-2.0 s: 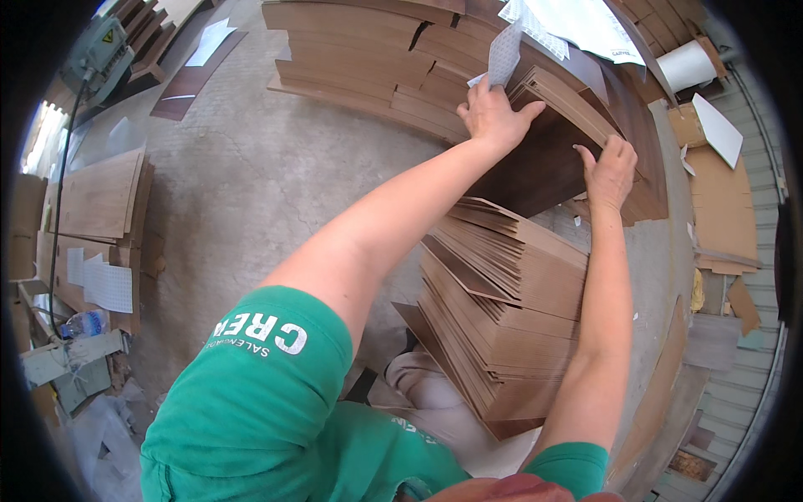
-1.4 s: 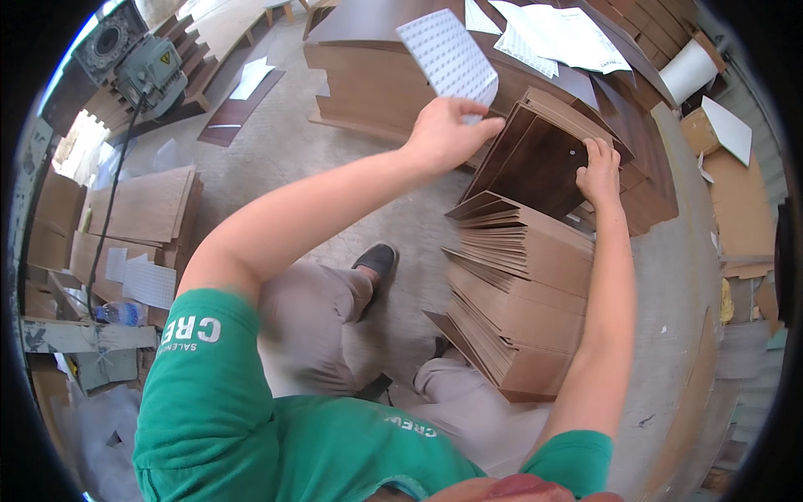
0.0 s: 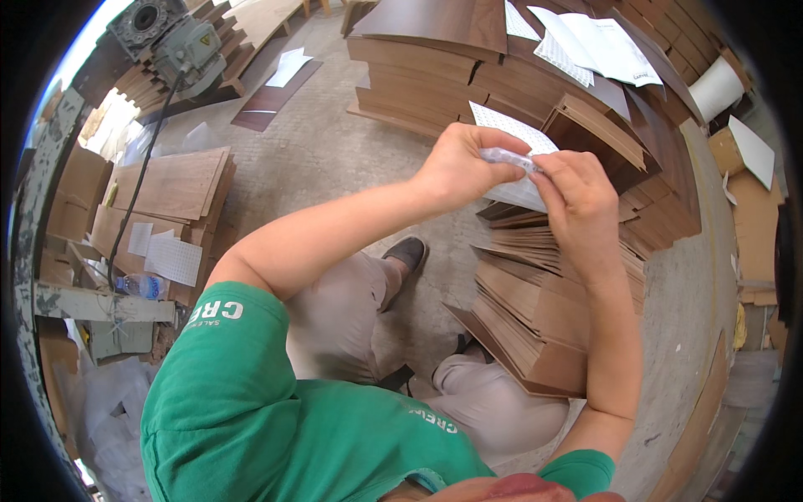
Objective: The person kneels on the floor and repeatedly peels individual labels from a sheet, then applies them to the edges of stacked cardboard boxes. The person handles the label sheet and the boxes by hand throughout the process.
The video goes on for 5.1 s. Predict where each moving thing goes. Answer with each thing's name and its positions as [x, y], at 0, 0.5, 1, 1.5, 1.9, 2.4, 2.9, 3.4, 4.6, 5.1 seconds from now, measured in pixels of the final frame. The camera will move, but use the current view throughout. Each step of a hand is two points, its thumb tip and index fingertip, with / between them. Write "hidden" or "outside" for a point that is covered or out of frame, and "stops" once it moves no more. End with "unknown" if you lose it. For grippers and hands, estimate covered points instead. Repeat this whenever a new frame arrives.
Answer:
white sheet of round labels: [514, 157] [500, 200] [481, 46] [507, 78] [519, 52] [510, 63] [514, 46] [510, 61] [529, 68] [550, 155]
thin dark brown panel: [585, 146] [585, 146] [585, 146] [585, 146] [558, 160] hidden hidden hidden hidden hidden
thin dark brown panel: hidden hidden hidden hidden hidden hidden hidden [558, 170] [565, 198] hidden
left hand: [518, 174]/[523, 156] [515, 170]/[518, 155] [497, 81]/[512, 61] [563, 118]/[527, 86] [562, 117]/[530, 85] [560, 113]/[526, 74] [560, 119]/[534, 75] [555, 110]/[526, 71] [543, 113]/[538, 84] [552, 182]/[563, 147]
right hand: [542, 174]/[545, 155] [536, 181]/[530, 160] [605, 153]/[602, 152] [602, 156]/[610, 156] [596, 160]/[603, 143] [598, 154]/[604, 143] [602, 163]/[610, 149] [599, 157]/[600, 145] [612, 203]/[610, 189] [592, 195]/[602, 173]

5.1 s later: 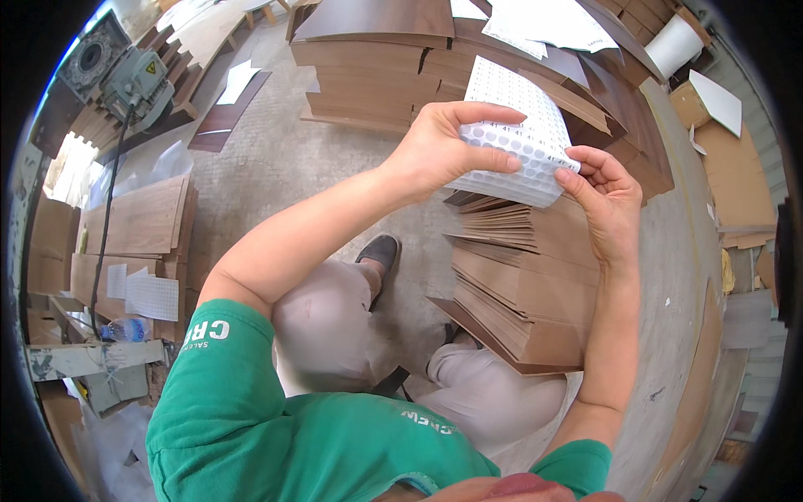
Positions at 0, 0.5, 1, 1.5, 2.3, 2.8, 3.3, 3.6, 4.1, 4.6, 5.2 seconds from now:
white sheet of round labels: [512, 136] [489, 162] [475, 177] [458, 34] [495, 67] [511, 72] [518, 67] [515, 64] [517, 60] [495, 49] [445, 68]
thin dark brown panel: [582, 132] [582, 132] [582, 132] [582, 132] [525, 142] hidden hidden hidden hidden hidden hidden
left hand: [517, 164]/[524, 127] [497, 152]/[501, 135] [488, 151]/[490, 138] [461, 80]/[475, 64] [512, 94]/[503, 101] [515, 87]/[498, 97] [524, 90]/[506, 82] [527, 90]/[509, 90] [522, 100]/[505, 98] [490, 104]/[484, 90] [442, 109]/[446, 91]
right hand: [560, 171]/[568, 146] [546, 166]/[550, 145] [526, 164]/[526, 151] [565, 138]/[560, 140] [579, 115]/[582, 119] [566, 125]/[575, 115] [566, 124]/[571, 114] [571, 123]/[578, 112] [574, 138]/[577, 128] [549, 151]/[557, 151] [487, 162]/[494, 155]

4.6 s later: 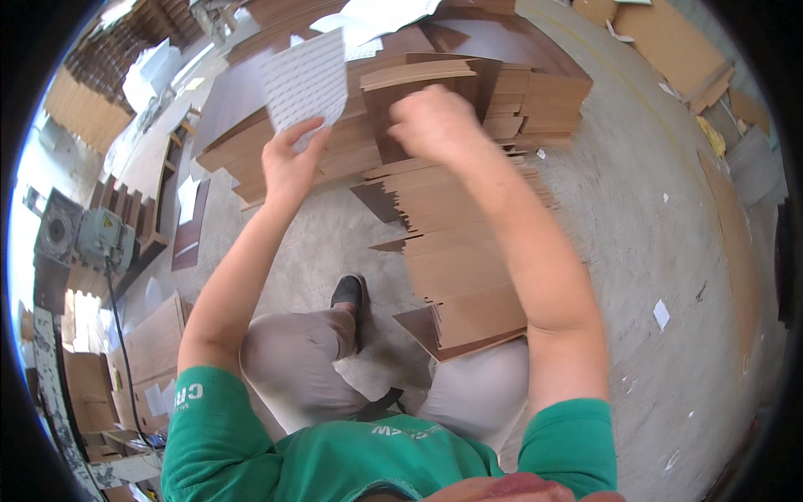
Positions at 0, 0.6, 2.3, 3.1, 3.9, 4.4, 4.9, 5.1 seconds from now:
white sheet of round labels: [305, 85] [274, 129] [219, 152] [277, 158] [275, 159] [290, 167] [299, 157] [295, 156]
left hand: [327, 130]/[321, 121] [290, 160]/[287, 145] [244, 169]/[233, 147] [287, 192]/[291, 168] [286, 192]/[291, 170] [296, 178]/[290, 149] [303, 198]/[297, 149] [302, 189]/[298, 155]
right hand: [401, 133]/[412, 128] [361, 177]/[369, 166] unknown

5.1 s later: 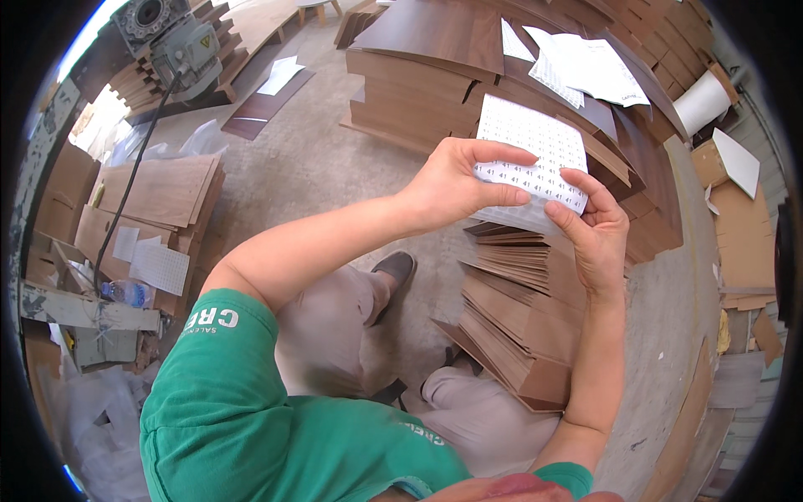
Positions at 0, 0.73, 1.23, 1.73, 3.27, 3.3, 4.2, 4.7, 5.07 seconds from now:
white sheet of round labels: [529, 163] [508, 224] [514, 214] [516, 211] [493, 152] [480, 138] [500, 87] [505, 89] [491, 84]
thin dark brown panel: [557, 197] [557, 197] [557, 197] [557, 197] [557, 197] [557, 197] [557, 197] [562, 175] [547, 193]
left hand: [525, 199]/[534, 165] [515, 190]/[512, 187] [501, 172]/[505, 170] [511, 173]/[510, 174] [471, 128]/[462, 101] [466, 115]/[455, 88] [563, 137]/[526, 96] [561, 142]/[527, 101] [558, 131]/[526, 87]
right hand: [552, 206]/[561, 172] [560, 206]/[553, 201] [574, 205]/[565, 202] [571, 205]/[567, 197] [580, 178]/[580, 178] [586, 181]/[588, 182] [601, 174]/[606, 172] [594, 182]/[596, 160] [603, 186]/[598, 168]

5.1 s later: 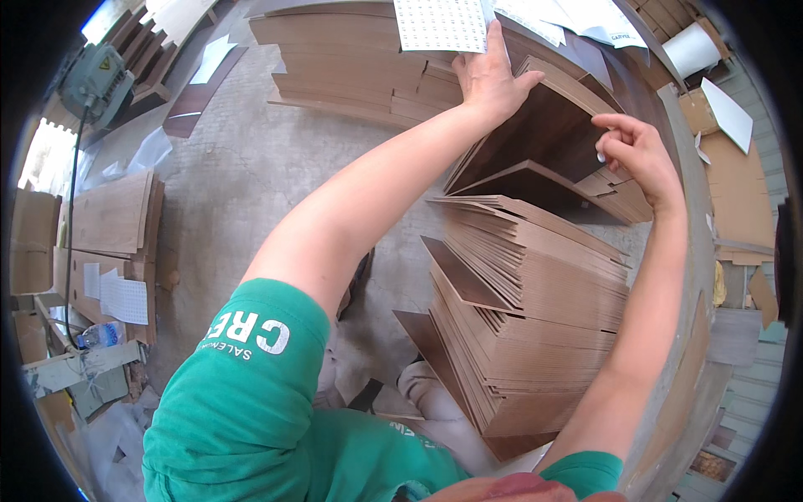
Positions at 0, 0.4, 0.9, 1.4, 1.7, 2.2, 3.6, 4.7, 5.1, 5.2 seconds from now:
white sheet of round labels: [445, 24] [460, 31] [460, 26] [467, 27] [462, 26] [523, 81] [474, 21] [484, 33] [489, 21] [482, 17]
thin dark brown panel: [542, 132] [538, 155] [534, 197] hidden hidden hidden hidden hidden hidden hidden
thin dark brown panel: hidden hidden hidden hidden hidden hidden [538, 148] [539, 153] [539, 164] [539, 177]
left hand: [542, 81]/[495, 24] [547, 84]/[505, 34] [556, 81]/[505, 26] [541, 85]/[514, 30] [537, 86]/[503, 25] [515, 108]/[535, 72] [547, 77]/[517, 35] [539, 67]/[513, 25] [546, 75]/[519, 28] [542, 71]/[509, 22]
right hand: [606, 155]/[598, 129] [587, 131]/[600, 119] [598, 126]/[606, 114] [603, 139]/[611, 118] [590, 149]/[597, 127] [604, 130]/[608, 117] [581, 128]/[589, 131] [586, 148]/[594, 120] [601, 170]/[603, 146] [612, 164]/[609, 144]

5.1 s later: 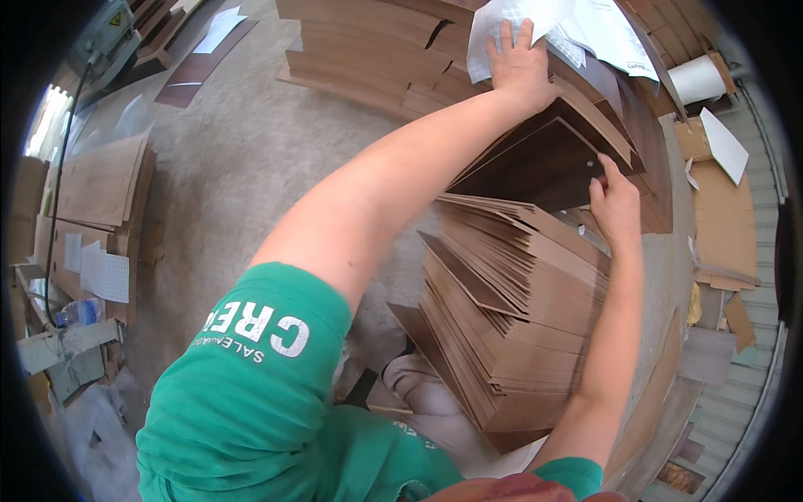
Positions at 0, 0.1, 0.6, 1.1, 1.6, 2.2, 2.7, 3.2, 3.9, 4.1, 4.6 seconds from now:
white sheet of round labels: [508, 28] [502, 23] [505, 31] [500, 18] [494, 21] [527, 110] [528, 25] [496, 39] [549, 88] [563, 61] [536, 55]
thin dark brown panel: hidden [551, 126] [551, 126] [546, 156] [537, 196] hidden hidden hidden hidden hidden hidden
thin dark brown panel: hidden hidden hidden hidden [571, 156] [571, 156] [571, 156] [571, 156] [554, 207] [549, 195] [539, 175]
left hand: [555, 87]/[536, 39] [552, 83]/[528, 32] [558, 85]/[539, 32] [539, 72]/[537, 13] [538, 91]/[540, 38] [542, 189]/[528, 133] [548, 99]/[558, 42] [520, 121]/[521, 70] [547, 194]/[561, 128] [556, 158]/[567, 102] [556, 126]/[549, 69]
right hand: [597, 182]/[601, 161] [609, 179]/[607, 159] [584, 134]/[595, 127] [590, 148]/[597, 132] [598, 157]/[596, 165] [591, 157]/[586, 163] [604, 178]/[610, 164] [594, 141]/[599, 134] [588, 222]/[593, 220] [589, 200]/[591, 197] [590, 187]/[594, 169]

